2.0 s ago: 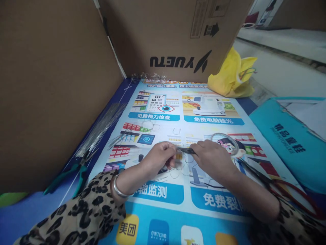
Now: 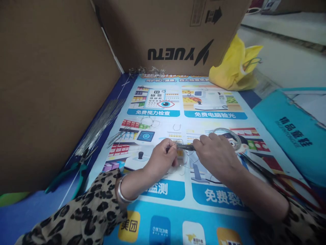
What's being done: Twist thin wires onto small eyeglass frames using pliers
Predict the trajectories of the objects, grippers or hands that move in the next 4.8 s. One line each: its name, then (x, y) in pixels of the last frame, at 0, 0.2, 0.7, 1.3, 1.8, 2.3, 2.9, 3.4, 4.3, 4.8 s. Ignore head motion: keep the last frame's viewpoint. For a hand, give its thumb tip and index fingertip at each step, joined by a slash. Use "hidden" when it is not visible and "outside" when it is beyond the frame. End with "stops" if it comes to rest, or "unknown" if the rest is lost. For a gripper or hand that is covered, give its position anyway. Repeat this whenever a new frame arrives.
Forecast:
black needle-nose pliers: (190, 147) (190, 147) (190, 147) (192, 147) (191, 147) (191, 148) (192, 148) (195, 145) (196, 145) (199, 147)

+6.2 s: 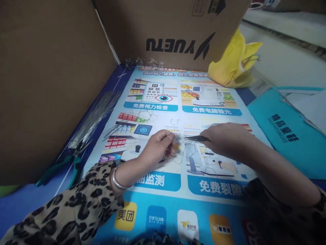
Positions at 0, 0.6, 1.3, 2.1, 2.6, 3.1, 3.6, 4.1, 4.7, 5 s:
black needle-nose pliers: (199, 138) (200, 135) (197, 129) (195, 134) (195, 135) (194, 134) (193, 139) (187, 142) stops
small wire eyeglass frame: (179, 148) (180, 149) (177, 146) (175, 156) (175, 158) (175, 156) (174, 151) stops
left hand: (174, 136)/(174, 140) (175, 138)/(177, 141) (172, 135)/(173, 141) (180, 148)/(178, 140) (182, 143)/(178, 143) (179, 140)/(174, 142) (177, 139)/(170, 139) (177, 139)/(169, 133) (175, 141)/(173, 139) (174, 139)/(170, 136)
right hand: (202, 138)/(206, 141) (211, 136)/(216, 136) (209, 129)/(212, 132) (199, 138)/(207, 140) (198, 138)/(206, 140) (195, 136)/(200, 140) (196, 139)/(199, 143) (193, 142)/(192, 143) (190, 142)/(190, 144) (192, 142)/(191, 141)

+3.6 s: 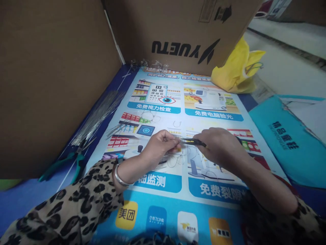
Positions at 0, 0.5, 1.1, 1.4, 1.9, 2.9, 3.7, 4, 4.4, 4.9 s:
black needle-nose pliers: (195, 142) (189, 144) (188, 144) (189, 144) (188, 145) stops
right hand: (198, 142)/(201, 146) (195, 145)/(193, 146) (192, 145)/(191, 146) (194, 144)/(193, 144) (195, 143)/(194, 144) (196, 145)/(196, 149) stops

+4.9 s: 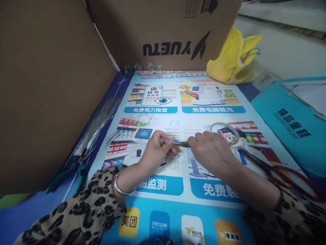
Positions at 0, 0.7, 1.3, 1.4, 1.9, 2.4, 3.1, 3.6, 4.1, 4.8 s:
black needle-nose pliers: (185, 144) (184, 145) (184, 145) (184, 145) (187, 145) (187, 144) (187, 145) (187, 146) (187, 149) (189, 149)
left hand: (175, 140)/(168, 140) (174, 141)/(167, 140) (174, 140)/(167, 140) (174, 141)/(168, 140) (175, 141)/(169, 142) (174, 141)/(170, 141) (179, 148)/(173, 142) (178, 147)/(175, 142) (174, 144)/(173, 146) (175, 142)/(174, 144)
right hand: (196, 143)/(196, 146) (195, 143)/(195, 146) (197, 145)/(195, 147) (197, 144)/(195, 147) (199, 144)/(199, 147) (197, 142)/(198, 146) (193, 146)/(197, 149) (193, 147)/(196, 150) (199, 148)/(199, 153) (200, 147)/(200, 152)

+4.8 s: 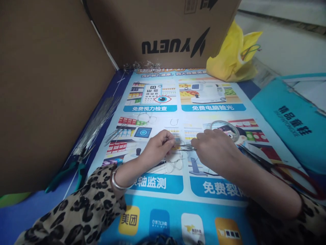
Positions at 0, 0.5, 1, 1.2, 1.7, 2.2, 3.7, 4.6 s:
black needle-nose pliers: (189, 148) (187, 146) (188, 142) (188, 142) (188, 142) (187, 142) (184, 139) (181, 138)
small wire eyeglass frame: (175, 157) (173, 156) (176, 156) (176, 155) (175, 154) (174, 154) (171, 148) (171, 146)
left hand: (175, 140)/(173, 143) (174, 140)/(173, 141) (176, 140)/(175, 138) (176, 140)/(176, 139) (176, 140)/(172, 141) (176, 141)/(169, 141) (170, 134)/(165, 134) (169, 134)/(163, 135)
right hand: (200, 146)/(200, 150) (196, 145)/(197, 148) (194, 143)/(197, 146) (194, 144)/(196, 146) (192, 144)/(195, 146) (191, 144)/(194, 145) (191, 139)/(195, 138) (193, 138)/(193, 139)

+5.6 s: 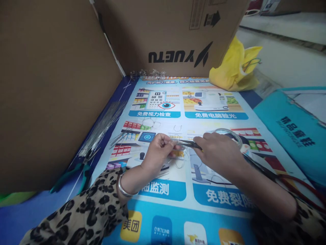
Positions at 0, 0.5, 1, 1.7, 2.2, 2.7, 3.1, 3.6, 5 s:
black needle-nose pliers: (192, 144) (190, 146) (190, 146) (190, 147) (192, 144) (191, 146) (192, 142) (197, 139) (232, 144)
small wire eyeglass frame: (176, 153) (179, 155) (178, 156) (178, 156) (178, 156) (179, 156) (175, 148) (161, 137) (169, 145)
left hand: (177, 141)/(170, 141) (179, 143)/(173, 141) (179, 144)/(174, 142) (179, 144)/(173, 143) (180, 143)/(173, 142) (180, 143)/(174, 143) (175, 138)/(168, 139) (162, 128)/(156, 128) (170, 137)/(166, 137)
right hand: (195, 146)/(198, 144) (199, 143)/(199, 143) (198, 144)/(200, 146) (196, 148)/(198, 148) (192, 147)/(197, 148) (195, 148)/(199, 149) (193, 144)/(197, 144) (195, 142)/(202, 140) (235, 146)/(240, 145)

